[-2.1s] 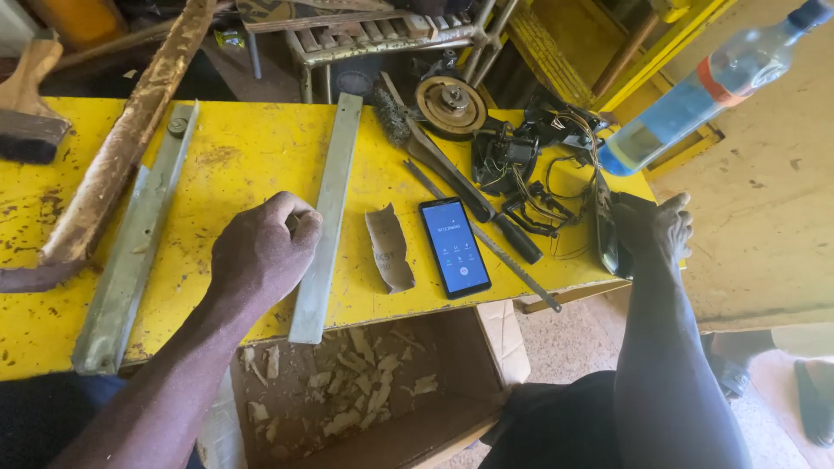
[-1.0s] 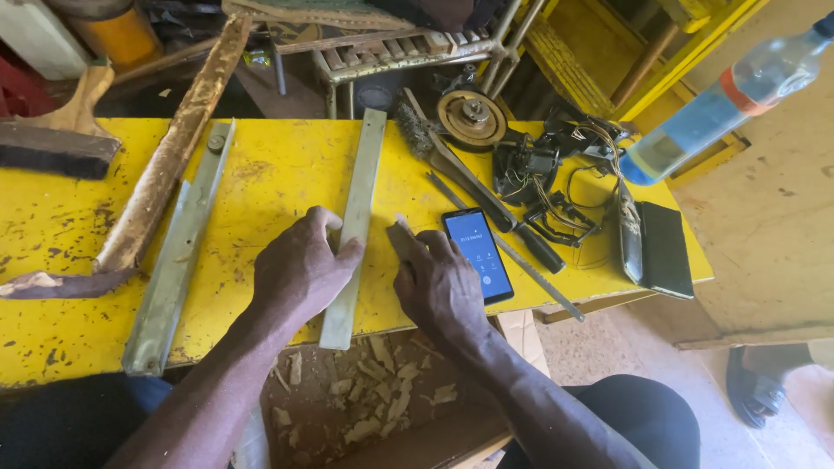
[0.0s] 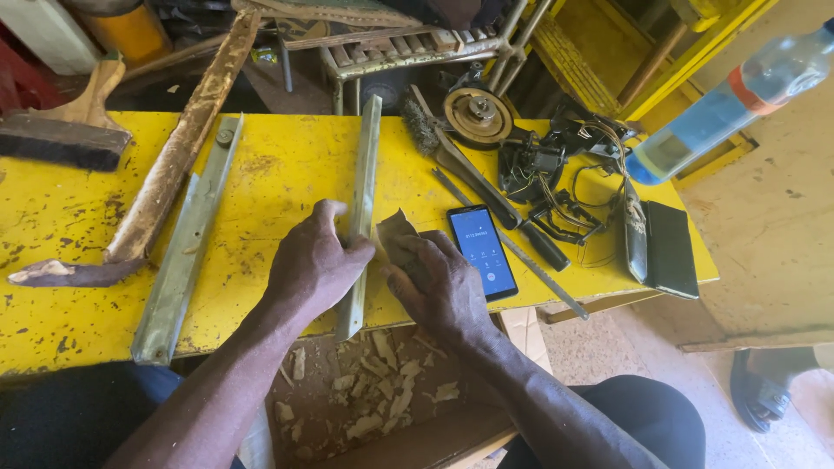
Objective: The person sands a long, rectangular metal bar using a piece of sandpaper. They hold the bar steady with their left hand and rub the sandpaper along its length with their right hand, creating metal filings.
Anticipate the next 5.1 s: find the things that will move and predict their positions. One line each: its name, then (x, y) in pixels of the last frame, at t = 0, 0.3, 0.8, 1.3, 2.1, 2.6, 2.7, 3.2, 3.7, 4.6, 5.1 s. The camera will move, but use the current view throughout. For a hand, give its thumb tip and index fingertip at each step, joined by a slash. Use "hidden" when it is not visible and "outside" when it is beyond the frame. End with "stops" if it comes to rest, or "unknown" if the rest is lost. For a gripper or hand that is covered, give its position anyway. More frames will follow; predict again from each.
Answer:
long flat grey metal bar: (362, 216) (362, 217) (359, 215) (359, 220) (363, 220) (364, 216) (364, 215) (371, 243) (373, 279) (377, 279) (382, 278)
piece of brown sandpaper: (400, 244) (396, 246) (398, 245) (402, 256) (399, 264) (394, 263) (392, 263) (406, 324) (434, 358) (369, 268) (416, 336)
left hand: (367, 244)/(343, 214) (368, 244)/(343, 214) (359, 245)/(343, 219) (371, 244)/(340, 206) (371, 237)/(352, 197) (360, 235)/(350, 198) (359, 233)/(350, 196) (353, 224)/(353, 218) (341, 184)/(326, 158) (335, 183)/(334, 189) (333, 175)/(335, 188)
right hand: (385, 267)/(399, 241) (382, 276)/(395, 243) (393, 267)/(394, 237) (382, 270)/(389, 257) (384, 287)/(416, 219) (395, 276)/(397, 257) (395, 275)/(396, 258) (398, 317)/(394, 328) (425, 344)/(412, 358) (369, 279)/(390, 284) (420, 327)/(426, 349)

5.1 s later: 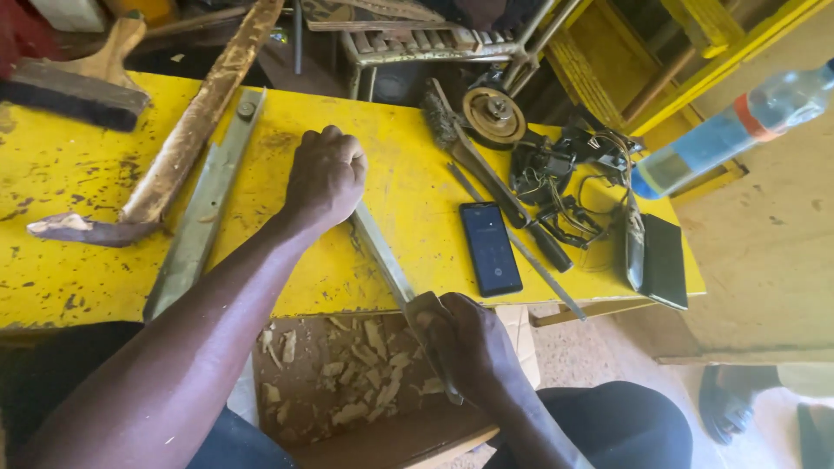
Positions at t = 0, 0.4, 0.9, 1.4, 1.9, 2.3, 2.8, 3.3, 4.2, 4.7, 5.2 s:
long flat grey metal bar: (388, 264) (386, 265) (383, 263) (383, 265) (381, 264) (382, 263) (383, 265) (361, 229) (384, 271) stops
piece of brown sandpaper: (427, 320) (423, 318) (419, 314) (417, 313) (416, 311) (413, 308) (406, 295) (378, 242) (419, 323) (412, 315) (414, 314)
right hand: (432, 312)/(435, 334) (432, 304)/(421, 306) (425, 297)/(424, 318) (418, 296)/(428, 318) (419, 295)/(423, 314) (415, 291)/(421, 305) (403, 291)/(409, 300) (384, 233)/(387, 247) (420, 306)/(430, 329) (414, 298)/(424, 318) (412, 302)/(424, 316)

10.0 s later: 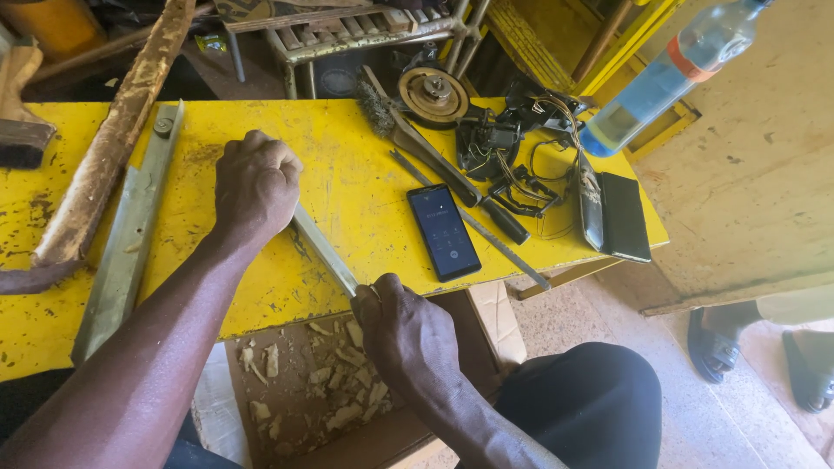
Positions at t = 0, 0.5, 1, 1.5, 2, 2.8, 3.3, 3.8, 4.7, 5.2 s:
left hand: (282, 168)/(295, 179) (279, 171)/(295, 180) (278, 168)/(296, 179) (279, 167)/(297, 177) (278, 168)/(295, 178) (282, 167)/(294, 175) (284, 168)/(298, 171) (285, 169)/(299, 170) (294, 159)/(298, 156) (294, 136)/(310, 145)

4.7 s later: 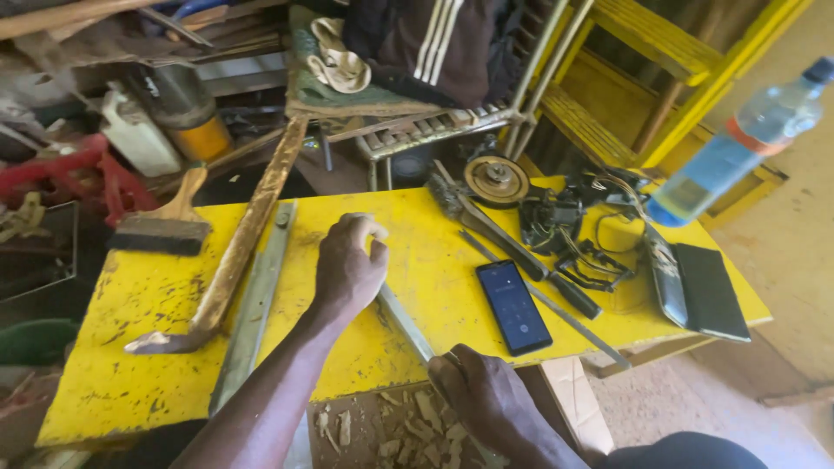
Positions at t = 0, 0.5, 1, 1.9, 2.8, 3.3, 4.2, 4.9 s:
left hand: (379, 244)/(383, 241) (386, 232)/(396, 236) (375, 265)/(374, 259) (378, 267)/(379, 262) (377, 266)/(378, 264) (378, 266)/(379, 264) (371, 274)/(372, 269) (374, 275)/(372, 268)

